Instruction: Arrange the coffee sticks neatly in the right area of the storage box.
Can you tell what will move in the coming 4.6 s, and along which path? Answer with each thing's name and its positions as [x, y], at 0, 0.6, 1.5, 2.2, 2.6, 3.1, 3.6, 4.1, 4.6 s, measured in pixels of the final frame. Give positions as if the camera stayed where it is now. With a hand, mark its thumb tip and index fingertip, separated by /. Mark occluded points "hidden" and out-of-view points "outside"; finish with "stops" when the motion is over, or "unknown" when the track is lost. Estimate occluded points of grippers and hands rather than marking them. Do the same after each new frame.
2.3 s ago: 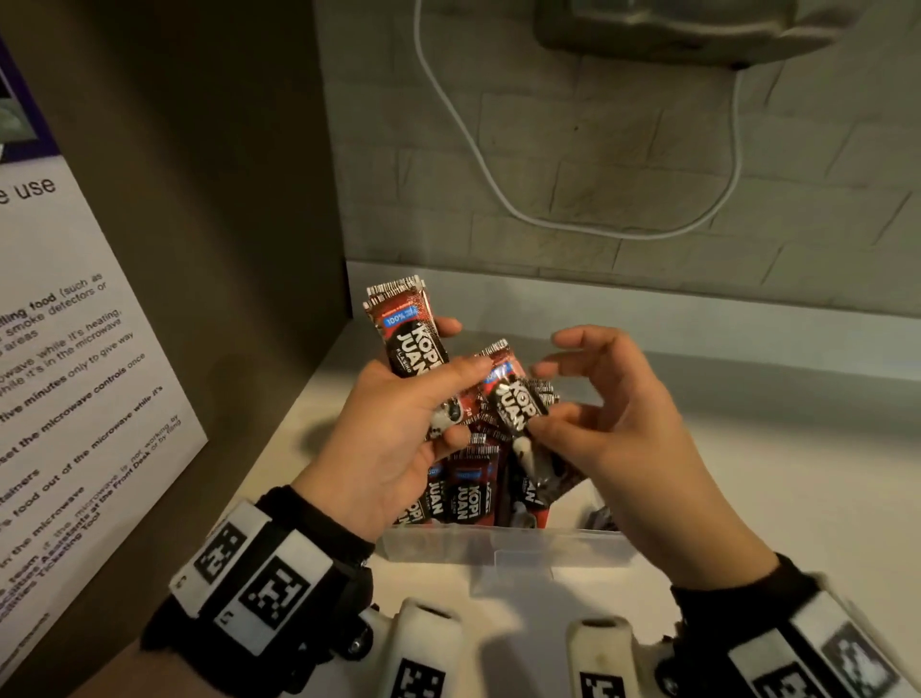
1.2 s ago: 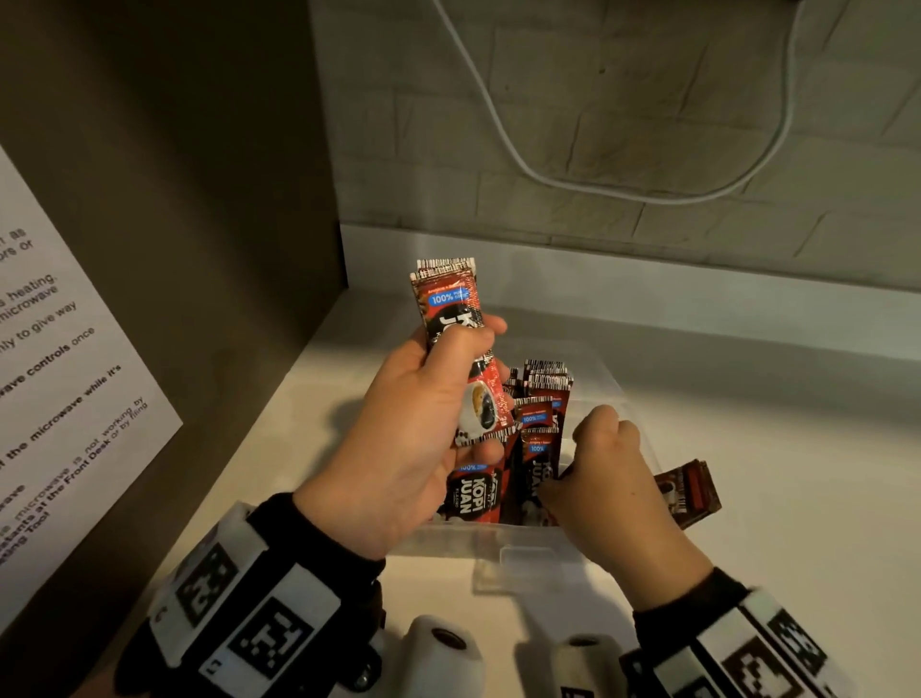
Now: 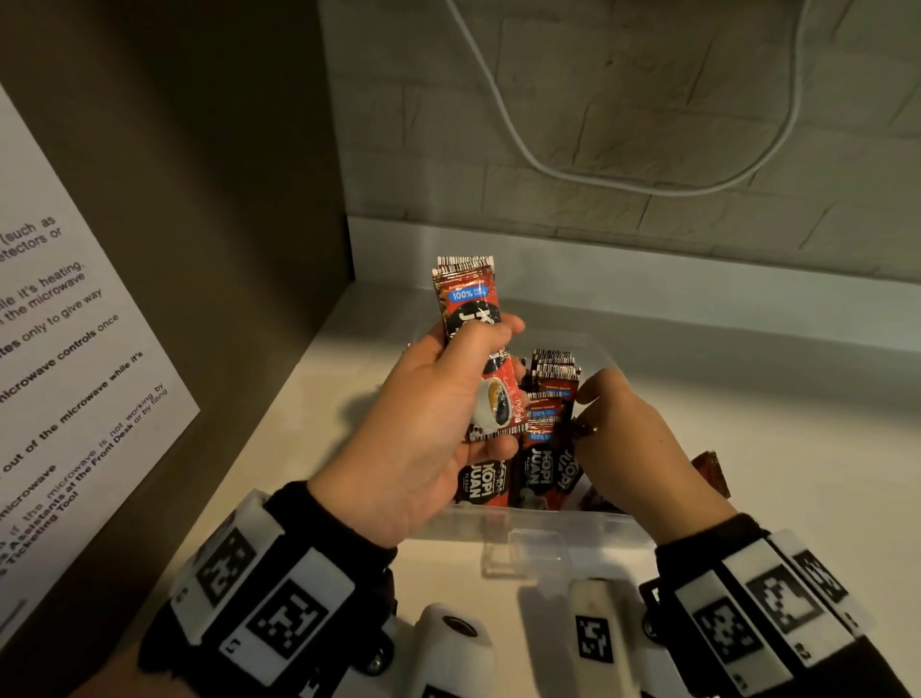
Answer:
red and black Kopi Juan coffee stick: [481, 347] [471, 347] [467, 354] [571, 373] [568, 431] [538, 456] [536, 468] hidden hidden
red and black Kopi Juan coffee stick: hidden hidden hidden [539, 334] [479, 341] [486, 345] [530, 389] [540, 448] [533, 470]
red and black Kopi Juan coffee stick: hidden hidden hidden [499, 336] [438, 324] [442, 332] [461, 322] [467, 344] [483, 357]
red and black Kopi Juan coffee stick: hidden hidden hidden hidden hidden hidden hidden [422, 320] [431, 338]
left hand: [515, 317]/[525, 314] [502, 320]/[523, 318] [500, 324]/[517, 320] [544, 362]/[555, 360] [484, 328]/[495, 316] [485, 363]/[497, 323] [528, 361]/[506, 349] [471, 318]/[505, 321] [495, 356]/[497, 339]
right hand: [575, 428]/[579, 396] [575, 420]/[586, 375] [546, 426]/[554, 392] [587, 339]/[583, 330] [600, 360]/[586, 367] [535, 401]/[552, 398] [550, 403]/[538, 391] [554, 452]/[557, 472] [564, 407]/[566, 410]

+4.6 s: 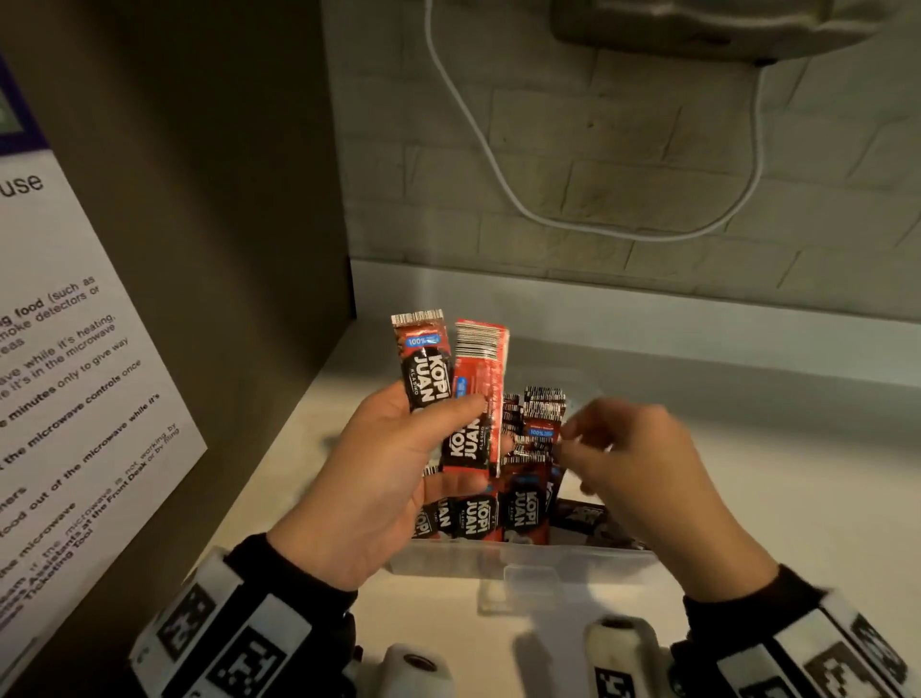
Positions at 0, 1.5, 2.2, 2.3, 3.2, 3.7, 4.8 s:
red and black Kopi Juan coffee stick: [475, 399] [555, 436] [534, 507] [534, 507] hidden hidden hidden
red and black Kopi Juan coffee stick: [427, 380] [436, 380] [476, 375] [497, 384] [539, 518] hidden hidden
small bunch of Kopi Juan coffee sticks: [593, 524] [593, 524] [593, 524] [593, 524] [593, 524] [605, 530] [557, 373]
left hand: [487, 396]/[489, 379] [457, 396]/[479, 372] [473, 416]/[479, 365] [501, 430]/[504, 382] [547, 445]/[556, 428] [595, 503]/[613, 504] [588, 386]/[603, 392]
right hand: [554, 443]/[556, 446] [565, 437]/[541, 382] [528, 462]/[550, 419] [550, 398]/[564, 372] [540, 494]/[553, 482] [586, 522]/[637, 491] [585, 426]/[595, 403]

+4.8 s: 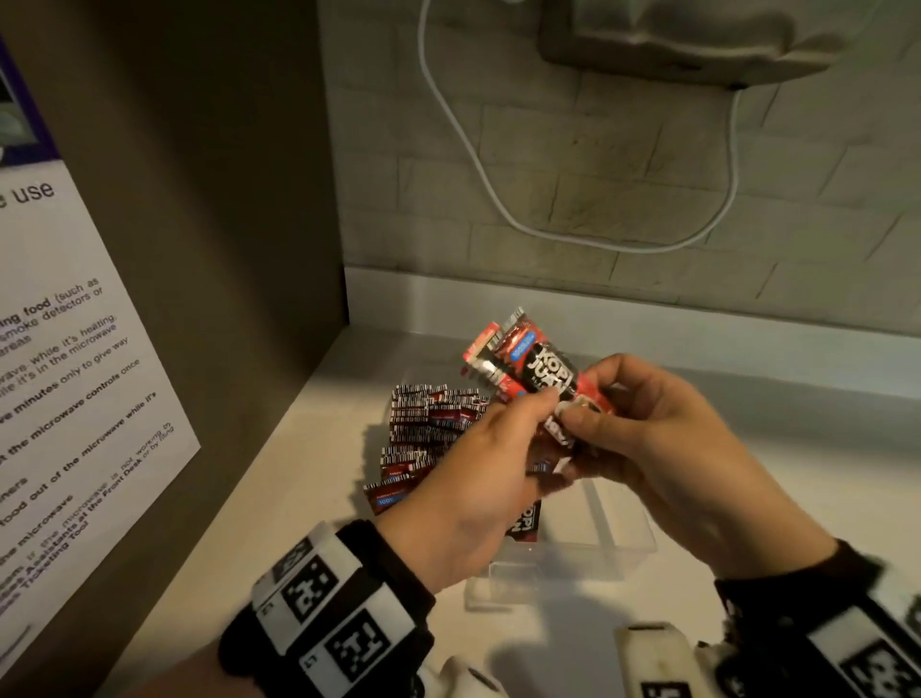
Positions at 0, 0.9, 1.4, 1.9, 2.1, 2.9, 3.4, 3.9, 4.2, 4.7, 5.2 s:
small bunch of Kopi Juan coffee sticks: [535, 374] [482, 372] [463, 358] [511, 377] [520, 383] [500, 379] [487, 356] [486, 373] [490, 382] [509, 385] [526, 383]
red and black Kopi Juan coffee stick: [544, 368] [623, 364] [585, 433] [586, 433] [585, 433] [591, 408] [591, 408] hidden hidden hidden hidden
red and black Kopi Juan coffee stick: hidden [487, 373] [467, 364] [520, 388] [532, 394] [589, 360] [570, 411] [593, 437] stops
red and black Kopi Juan coffee stick: hidden hidden hidden hidden hidden [495, 384] [481, 359] [481, 379] [488, 388] [511, 391] [560, 405]
left hand: [567, 387]/[582, 394] [520, 374]/[522, 358] [476, 349]/[499, 342] [531, 372]/[547, 362] [545, 377]/[557, 369] [532, 365]/[542, 369] [547, 372]/[529, 355] [496, 369]/[523, 359] [505, 376]/[520, 360] [527, 385]/[539, 366] [569, 405]/[567, 386]
right hand: [562, 425]/[573, 404] [656, 326]/[656, 328] [589, 410]/[597, 407] [590, 413]/[600, 402] [587, 410]/[599, 393] [625, 340]/[624, 324] [588, 429]/[588, 388] [615, 403]/[612, 409] [611, 419]/[606, 417] [603, 415]/[616, 411] [577, 380]/[570, 359]

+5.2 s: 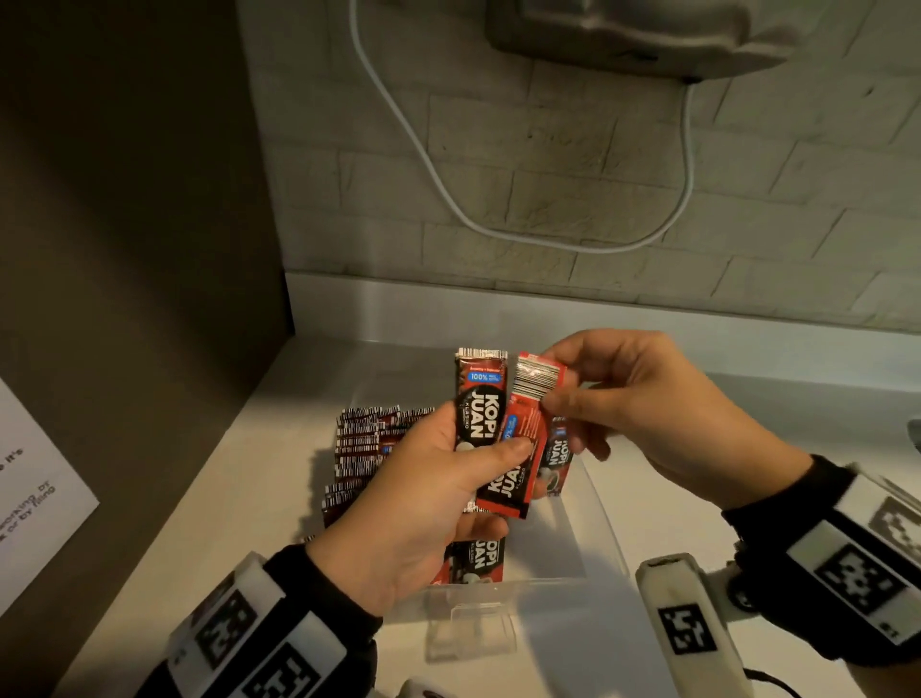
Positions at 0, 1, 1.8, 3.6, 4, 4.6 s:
small bunch of Kopi Juan coffee sticks: [481, 417] [433, 403] [463, 398] [563, 446] [563, 436] [555, 492]
red and black Kopi Juan coffee stick: [521, 435] [557, 438] [556, 458] hidden hidden hidden
left hand: [531, 433]/[529, 410] [454, 397]/[474, 376] [495, 415]/[483, 380] [570, 399]/[600, 424] unknown
right hand: [538, 403]/[531, 380] [580, 386]/[578, 393] [569, 415]/[592, 389] unknown

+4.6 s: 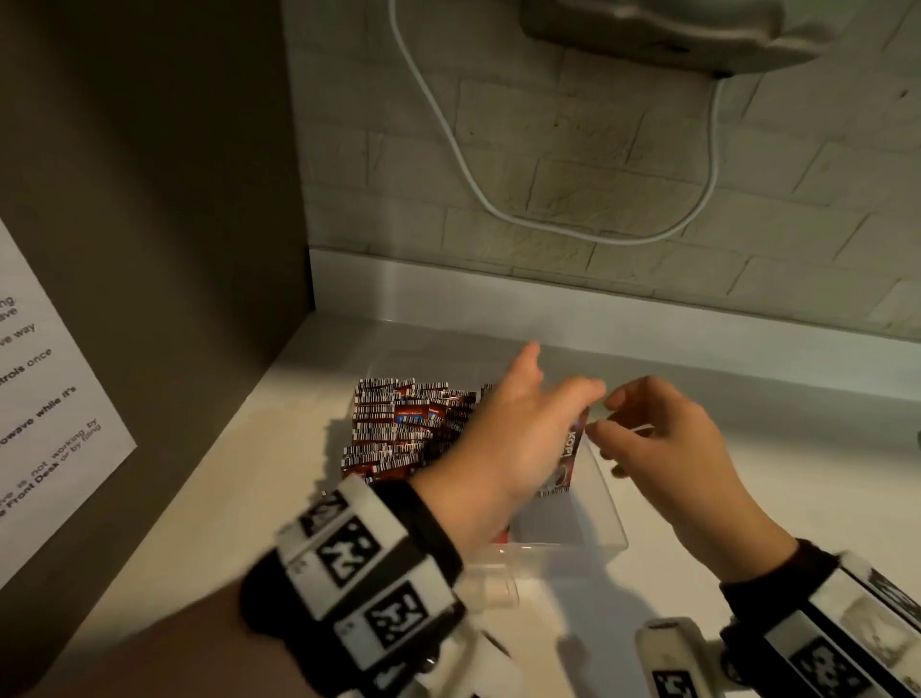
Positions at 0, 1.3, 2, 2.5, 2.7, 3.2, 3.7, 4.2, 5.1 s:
thick bunch of Kopi Juan coffee sticks: hidden [486, 488] [506, 480] [543, 441] [591, 417] [600, 480] [592, 486] stops
left hand: [590, 372]/[540, 325] [457, 463]/[462, 449] [449, 466]/[460, 443] [459, 472]/[470, 440] [490, 423]/[490, 393] [605, 386]/[606, 401] [601, 384]/[619, 425] [566, 385]/[613, 430] [572, 388]/[617, 436]
right hand: [580, 424]/[600, 406] [472, 456]/[462, 437] [516, 435]/[513, 439] [574, 395]/[570, 398] [626, 369]/[622, 370] [604, 433]/[601, 434] [579, 469]/[594, 427] [578, 484]/[609, 419] [585, 509]/[574, 433]

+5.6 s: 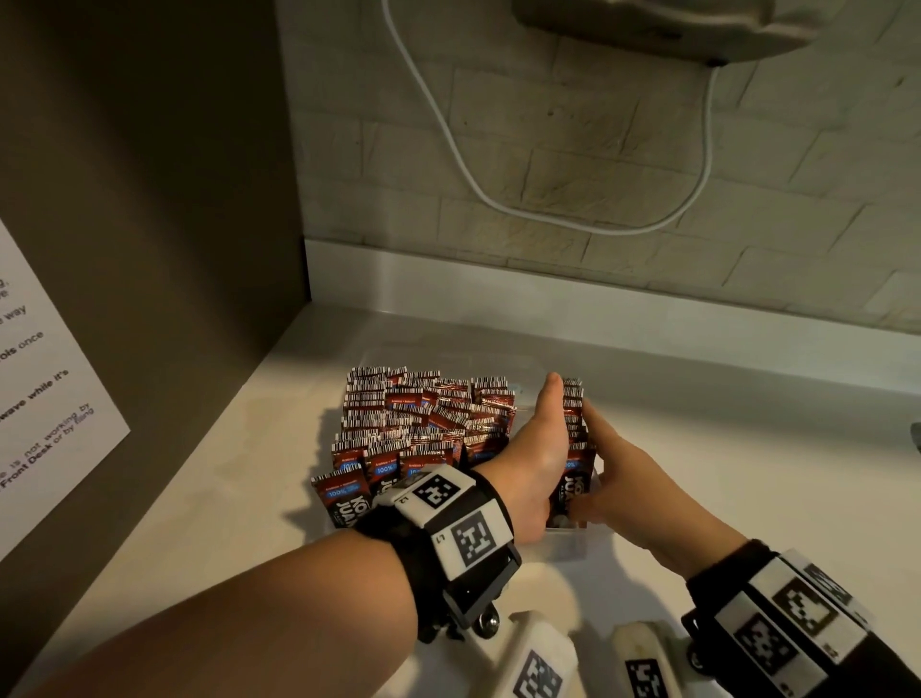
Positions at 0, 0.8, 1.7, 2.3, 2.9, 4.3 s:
thick bunch of Kopi Juan coffee sticks: [576, 468] [578, 461] [567, 432] [567, 432] [567, 432] hidden
bunch of Kopi Juan coffee sticks: hidden hidden [477, 468] [479, 467] [485, 477] [587, 479]
left hand: [569, 376]/[608, 428] [583, 359]/[594, 424] [482, 467]/[497, 392] [429, 467]/[466, 422] [418, 462]/[455, 430] [581, 348]/[562, 399]
right hand: [570, 504]/[564, 387] [546, 523]/[547, 442] [473, 477]/[479, 407] [465, 476]/[470, 418] [467, 449]/[459, 421] [554, 509]/[601, 430]

